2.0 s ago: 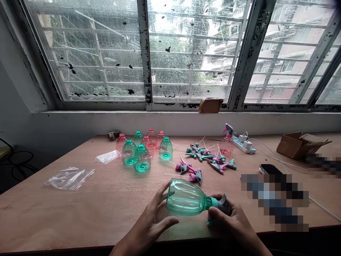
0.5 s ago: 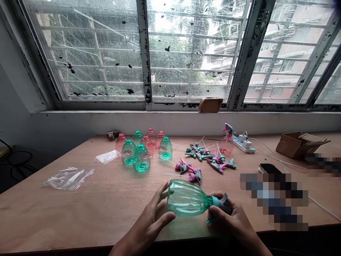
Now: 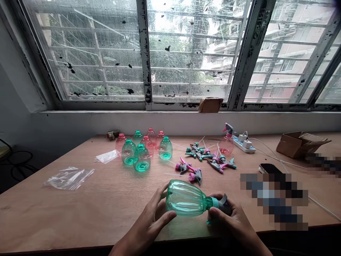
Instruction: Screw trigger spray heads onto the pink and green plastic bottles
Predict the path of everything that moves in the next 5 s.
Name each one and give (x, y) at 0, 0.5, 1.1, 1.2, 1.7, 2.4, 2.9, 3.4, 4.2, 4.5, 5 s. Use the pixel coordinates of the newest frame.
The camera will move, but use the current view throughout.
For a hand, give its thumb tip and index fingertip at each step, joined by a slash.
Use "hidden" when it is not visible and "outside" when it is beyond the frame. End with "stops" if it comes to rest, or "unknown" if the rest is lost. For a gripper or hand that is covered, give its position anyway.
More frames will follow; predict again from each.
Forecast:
left hand: (175, 212)/(172, 183) (172, 208)/(174, 190) (175, 216)/(170, 182) (174, 217)/(172, 184) (174, 216)/(171, 184) (175, 215)/(170, 184) (176, 220)/(171, 183) (175, 217)/(171, 182) (177, 221)/(171, 182) (179, 226)/(172, 182) (177, 223)/(171, 182)

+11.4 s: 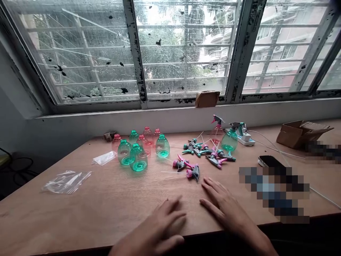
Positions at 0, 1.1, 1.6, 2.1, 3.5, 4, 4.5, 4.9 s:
green plastic bottle: (138, 159) (152, 190) (165, 195) (164, 191) (172, 194) (173, 198) stops
grey and teal spray head: (196, 148) (194, 148) (195, 168) (215, 175) (201, 191) (202, 198) (200, 198) (203, 200)
left hand: (177, 237)/(189, 212) (159, 194)/(144, 170) (172, 207)/(162, 180) (165, 201)/(158, 178) (168, 212)/(158, 179) (168, 212)/(158, 180) (166, 217)/(158, 178) (164, 205)/(157, 179)
right hand: (201, 200)/(200, 185) (193, 158)/(193, 152) (199, 177)/(203, 158) (226, 177)/(213, 174) (202, 190)/(203, 188) (195, 195)/(193, 192) (196, 195)/(193, 192) (192, 203)/(194, 196)

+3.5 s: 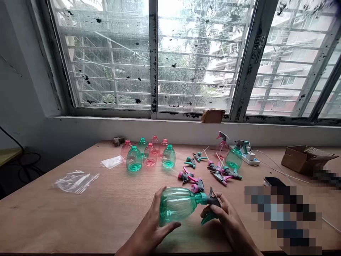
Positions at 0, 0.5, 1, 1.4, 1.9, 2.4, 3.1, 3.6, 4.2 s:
grey and teal spray head: (211, 203) (212, 210) (210, 209) (213, 213) (214, 213) stops
left hand: (176, 222)/(167, 187) (176, 223)/(166, 188) (173, 228)/(167, 186) (173, 213)/(166, 187) (172, 212)/(168, 190) (175, 218)/(169, 190) (177, 225)/(169, 187) (176, 222)/(169, 186) (178, 226)/(167, 186)
right hand: (212, 203)/(212, 201) (205, 207)/(202, 205) (206, 207)/(202, 204) (202, 214)/(202, 209) stops

